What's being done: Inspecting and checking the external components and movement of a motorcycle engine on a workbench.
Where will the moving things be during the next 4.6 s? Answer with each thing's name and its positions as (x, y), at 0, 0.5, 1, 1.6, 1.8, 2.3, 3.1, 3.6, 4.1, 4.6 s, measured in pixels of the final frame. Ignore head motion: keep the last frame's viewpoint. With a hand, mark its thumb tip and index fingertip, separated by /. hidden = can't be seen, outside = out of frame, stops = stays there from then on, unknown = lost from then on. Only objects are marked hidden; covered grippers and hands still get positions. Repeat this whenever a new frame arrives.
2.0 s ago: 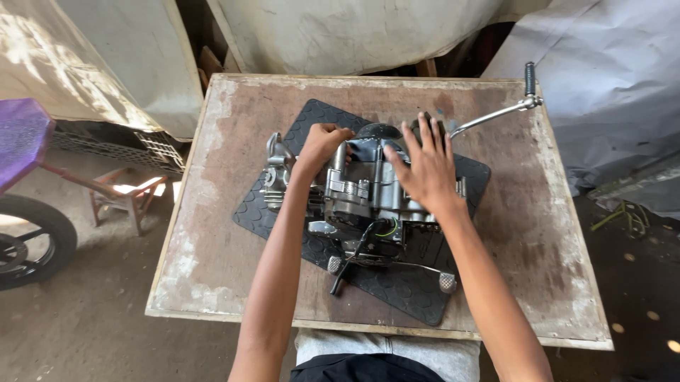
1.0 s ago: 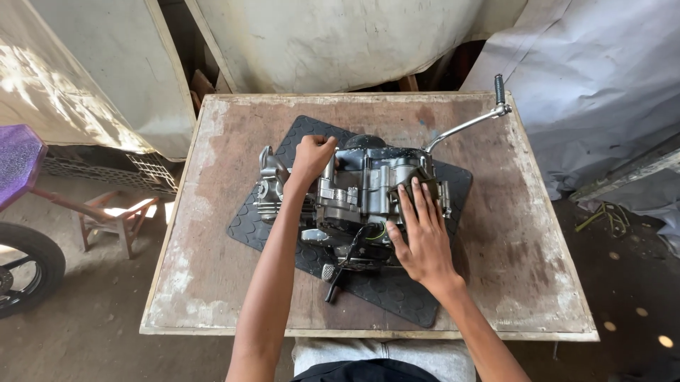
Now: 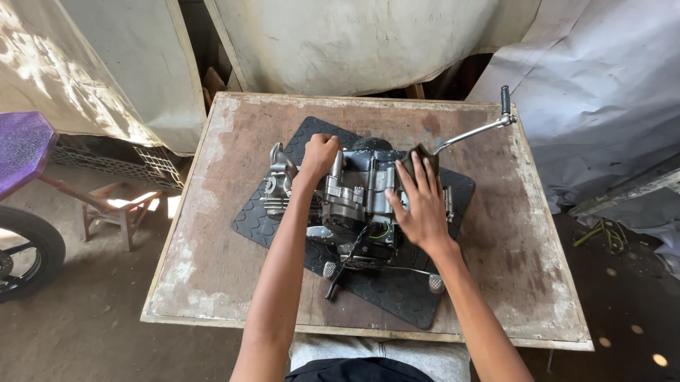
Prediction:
dark olive scouring cloth: (421, 164) (421, 167) (419, 155) (420, 187) (420, 163) (420, 165) (418, 169) (420, 147) (426, 167) (421, 185)
right hand: (384, 189)/(396, 163) (391, 187)/(398, 164) (378, 143)/(390, 139) (393, 215)/(407, 184) (388, 183)/(404, 156) (400, 128)/(399, 133) (381, 192)/(403, 162) (398, 140)/(406, 135) (397, 183)/(424, 158) (391, 205)/(418, 174)

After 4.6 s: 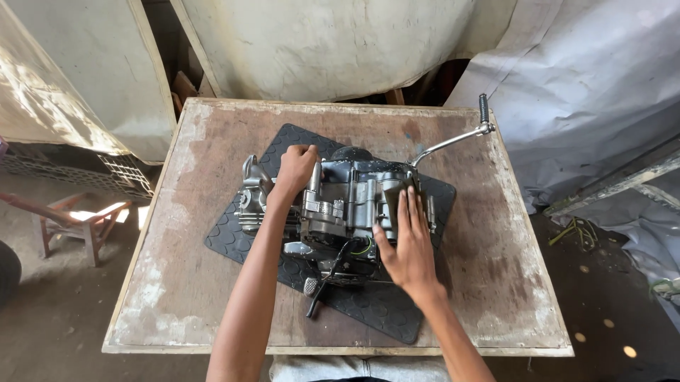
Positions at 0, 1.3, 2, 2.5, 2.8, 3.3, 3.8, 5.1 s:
dark olive scouring cloth: (403, 202) (396, 159) (400, 170) (396, 208) (400, 175) (388, 161) (387, 161) (407, 170)
left hand: (316, 149)/(323, 164) (328, 154)/(321, 154) (332, 157)/(324, 159) (317, 151)/(314, 153) (318, 147)/(315, 154) (305, 142)/(300, 145) (304, 141)/(302, 150) (310, 139)/(309, 138)
right hand: (373, 225)/(400, 190) (360, 183)/(387, 155) (372, 171)/(382, 153) (379, 244)/(386, 211) (370, 200)/(379, 178) (367, 166)/(369, 157) (367, 165)/(369, 157) (356, 174)/(372, 154)

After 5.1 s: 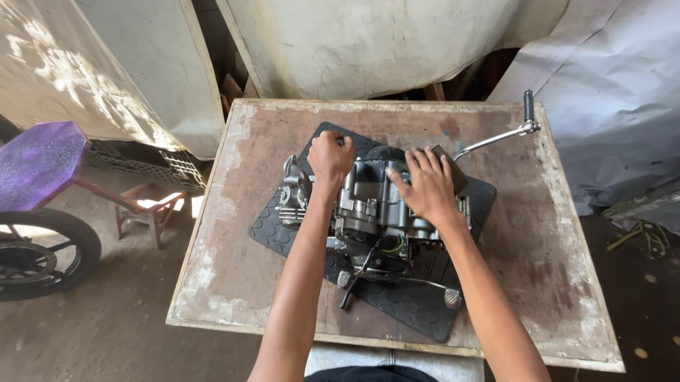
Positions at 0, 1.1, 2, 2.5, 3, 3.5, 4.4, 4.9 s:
dark olive scouring cloth: (444, 172) (433, 194) (436, 172) (440, 206) (434, 188) (428, 171) (432, 157) (435, 174)
left hand: (346, 139)/(345, 138) (356, 150)/(344, 144) (360, 150)/(360, 154) (372, 153)/(369, 150) (363, 141)/(357, 145) (363, 139)/(359, 143) (371, 148)/(362, 151) (367, 152)/(360, 154)
right hand: (391, 175)/(407, 155) (414, 211)/(418, 184) (419, 182)/(424, 162) (414, 217)/(432, 192) (401, 149)/(408, 168) (409, 180)/(422, 159) (397, 172)/(413, 154) (410, 180)/(414, 159)

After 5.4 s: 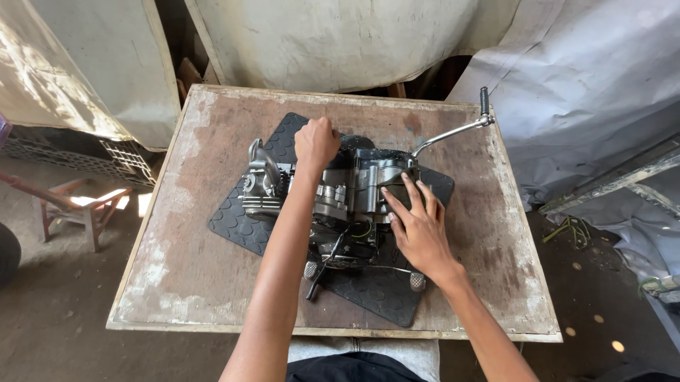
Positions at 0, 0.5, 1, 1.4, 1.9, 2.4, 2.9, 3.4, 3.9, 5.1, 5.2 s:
dark olive scouring cloth: (402, 194) (406, 138) (401, 167) (407, 210) (400, 151) hidden hidden hidden (416, 157) (468, 139) (468, 140)
left hand: (333, 136)/(324, 140) (334, 133)/(327, 139) (335, 135)/(328, 144) (337, 136)/(332, 141) (336, 139)/(326, 140) (343, 149)/(336, 148) (342, 163)/(318, 141) (330, 163)/(326, 154) (326, 159)/(327, 164) (317, 153)/(321, 155) (316, 152)/(320, 154)
right hand: (392, 217)/(383, 190) (381, 146)/(377, 123) (392, 184)/(383, 160) (397, 229)/(394, 200) (386, 137)/(385, 138) (389, 140)/(385, 146) (393, 139)/(391, 152) (393, 143)/(393, 158) (402, 143)/(394, 150) (428, 140)/(447, 147) (429, 142)/(450, 150)

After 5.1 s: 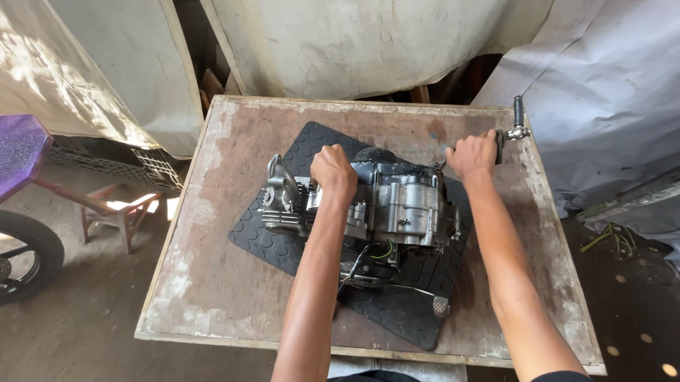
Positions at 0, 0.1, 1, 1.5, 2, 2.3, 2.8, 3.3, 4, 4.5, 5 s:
black textured rubber mat: (354, 235) (354, 235) (364, 229) (373, 238) stops
dark olive scouring cloth: (493, 147) (493, 149) (509, 177) (529, 231) (472, 197) (421, 206) (409, 186) (397, 164) (431, 202) (421, 191) (417, 182)
left hand: (332, 164)/(337, 165) (332, 163)/(336, 164) (349, 172)/(330, 150) (352, 151)/(341, 152) (347, 151)/(339, 156) stops
right hand: (450, 149)/(470, 155) (451, 151)/(473, 159) (467, 167)/(483, 174) (485, 215)/(498, 230) (487, 197)/(480, 181) (427, 224)/(425, 202) (396, 182)/(389, 168) (374, 158)/(376, 162) (424, 194)/(423, 193) (403, 194)/(419, 185) (401, 195)/(414, 170)

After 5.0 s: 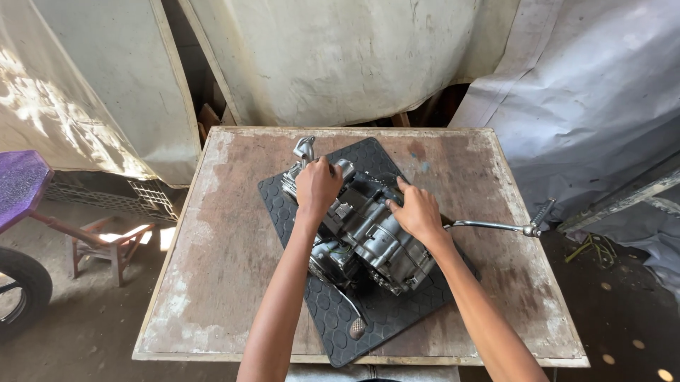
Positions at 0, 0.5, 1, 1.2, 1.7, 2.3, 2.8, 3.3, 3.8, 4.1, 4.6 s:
dark olive scouring cloth: (401, 194) (381, 183) (397, 205) (403, 209) (386, 187) (405, 206) (395, 202) (394, 206) (416, 223) (408, 218) (417, 215)
right hand: (386, 206)/(397, 184) (368, 192)/(367, 171) (384, 206)/(379, 193) (395, 212)/(389, 196) (387, 179)/(375, 178) (395, 211)/(397, 204) (384, 207)/(389, 196) (378, 214)/(386, 199) (400, 231)/(405, 210) (395, 221)/(395, 206) (416, 209)/(402, 198)

